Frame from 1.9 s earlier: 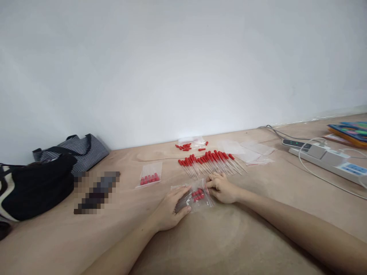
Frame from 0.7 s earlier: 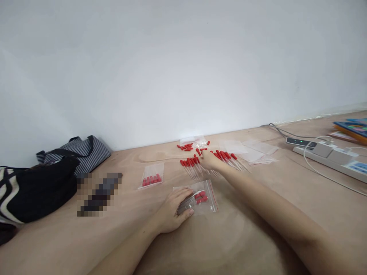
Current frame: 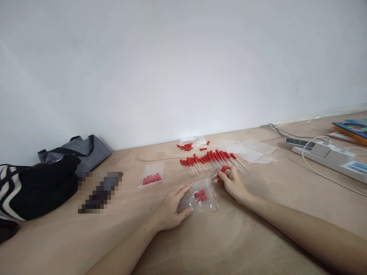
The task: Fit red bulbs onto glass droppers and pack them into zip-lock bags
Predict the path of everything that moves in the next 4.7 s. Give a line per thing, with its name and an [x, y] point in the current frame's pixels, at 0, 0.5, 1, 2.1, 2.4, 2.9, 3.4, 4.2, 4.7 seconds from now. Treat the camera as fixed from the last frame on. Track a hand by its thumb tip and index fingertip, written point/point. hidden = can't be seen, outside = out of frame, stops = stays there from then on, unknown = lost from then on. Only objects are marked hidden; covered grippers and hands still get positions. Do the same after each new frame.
glass dropper with red bulb: [218, 174] [202, 190] [194, 192] hidden hidden hidden hidden hidden hidden
glass dropper with red bulb: hidden hidden hidden [198, 158] [220, 168] [219, 181] [205, 196] hidden hidden
right hand: [218, 171]/[223, 169] [209, 188]/[207, 186] [202, 186]/[205, 191] [198, 158]/[198, 151] [220, 160]/[220, 151] [221, 176]/[224, 174] [213, 195]/[207, 198] [194, 163]/[195, 158] [192, 156]/[191, 153]

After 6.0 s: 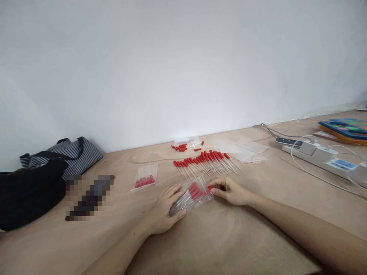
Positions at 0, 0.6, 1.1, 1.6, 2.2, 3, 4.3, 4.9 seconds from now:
clear zip-lock bag: [190, 196] [190, 197] [187, 203] [180, 197] [180, 187] [179, 187] [177, 187] [176, 189]
glass dropper with red bulb: [202, 196] [194, 202] hidden hidden hidden hidden hidden hidden
left hand: [184, 212]/[186, 191] [183, 213]/[187, 191] [179, 215]/[188, 196] [186, 224]/[191, 208] [171, 201]/[174, 204] [173, 203]/[176, 208] [170, 200]/[170, 203] [176, 195]/[168, 189]
right hand: [210, 192]/[207, 192] [203, 196]/[207, 199] [208, 193]/[208, 194] [203, 190]/[194, 188] [198, 202]/[194, 193] [195, 192]/[193, 192] [191, 196]/[191, 198] [188, 198]/[188, 198]

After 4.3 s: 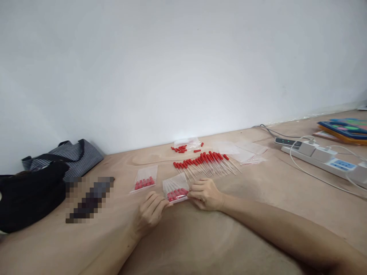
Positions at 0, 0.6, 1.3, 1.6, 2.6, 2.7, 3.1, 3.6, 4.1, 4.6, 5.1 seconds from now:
clear zip-lock bag: [176, 189] [175, 191] [157, 173] stops
clear zip-lock bag: hidden hidden hidden hidden [184, 182] [185, 204] [179, 203] [179, 204] [179, 205] stops
glass dropper with red bulb: hidden hidden hidden hidden hidden hidden hidden [192, 167] [212, 177] [210, 181] [199, 198]
left hand: [169, 201]/[169, 205] [175, 197]/[168, 191] [155, 176]/[153, 174] [178, 187]/[181, 186] [170, 188]/[172, 176] [182, 210]/[185, 189] [189, 218]/[188, 192] [192, 219]/[189, 193] [194, 219]/[191, 193] stops
right hand: [191, 197]/[191, 199] [187, 199]/[188, 199] [204, 199]/[202, 199] [222, 157]/[219, 157] [204, 187]/[196, 190] [202, 203]/[193, 211] [198, 171]/[195, 172] [188, 171]/[190, 168] [209, 184]/[212, 162] [210, 175]/[216, 171] [203, 189]/[204, 186]

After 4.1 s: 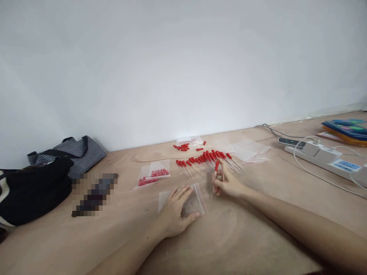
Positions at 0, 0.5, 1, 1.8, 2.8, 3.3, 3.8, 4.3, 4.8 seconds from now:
clear zip-lock bag: [182, 202] [183, 201] [185, 202] [191, 201] stops
glass dropper with red bulb: [215, 175] [213, 179] [202, 195] [196, 205] [193, 206] [193, 206] [193, 206] hidden hidden
glass dropper with red bulb: hidden hidden hidden hidden [190, 168] [218, 171] [204, 190] [193, 200] hidden
left hand: [197, 216]/[194, 190] [199, 216]/[195, 190] [198, 215]/[194, 187] [195, 214]/[196, 194] [188, 215]/[194, 200] [188, 214]/[193, 200] [188, 213]/[190, 191] stops
right hand: [212, 182]/[215, 160] [213, 173]/[219, 169] [206, 186]/[207, 183] [205, 203]/[205, 202] [191, 168]/[189, 162] [217, 165]/[219, 153] [209, 180]/[211, 179] [199, 195]/[200, 198] [196, 167]/[195, 167]

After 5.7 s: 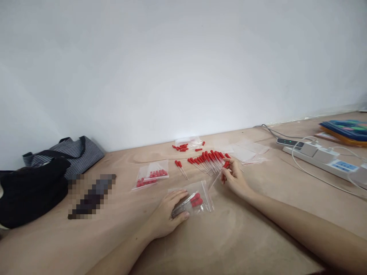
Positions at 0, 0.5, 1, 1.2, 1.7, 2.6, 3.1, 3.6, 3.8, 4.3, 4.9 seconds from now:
glass dropper with red bulb: [220, 174] [202, 186] [191, 199] [190, 199] hidden hidden hidden hidden hidden hidden hidden
glass dropper with red bulb: [183, 170] [183, 170] [183, 170] [183, 170] [183, 170] [207, 163] [214, 175] [195, 190] [191, 195] hidden hidden
left hand: [187, 214]/[189, 195] [186, 214]/[187, 190] [187, 213]/[188, 189] [186, 213]/[187, 189] [188, 214]/[188, 194] [187, 214]/[187, 193] [187, 213]/[187, 191] [186, 213]/[187, 190] [186, 214]/[187, 190] [182, 207]/[187, 195] [182, 210]/[190, 198]
right hand: [222, 168]/[223, 161] [208, 178]/[209, 177] [197, 193]/[199, 195] [195, 196]/[195, 198] [196, 173]/[196, 173] [205, 159]/[205, 149] [215, 170]/[219, 167] [197, 188]/[200, 187] [195, 191]/[196, 192] [201, 193]/[207, 194] [179, 171]/[179, 165]

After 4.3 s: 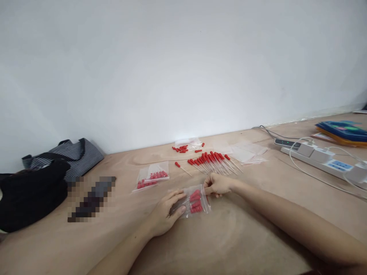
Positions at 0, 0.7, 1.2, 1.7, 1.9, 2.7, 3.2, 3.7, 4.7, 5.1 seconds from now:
glass dropper with red bulb: [182, 169] [181, 168] [219, 176] [213, 178] [208, 183] [197, 186] [193, 192] [193, 193] [198, 187] [190, 191]
left hand: [184, 208]/[188, 196] [183, 211]/[191, 199] [184, 207]/[187, 192] [184, 206]/[185, 191] stops
right hand: [202, 194]/[207, 195] [180, 172]/[179, 166] [218, 171]/[223, 161] [212, 174]/[218, 169] [208, 178]/[213, 174] [201, 184]/[203, 181] [194, 187]/[195, 187] [195, 189]/[193, 189] [204, 184]/[204, 182] [198, 187]/[196, 185]

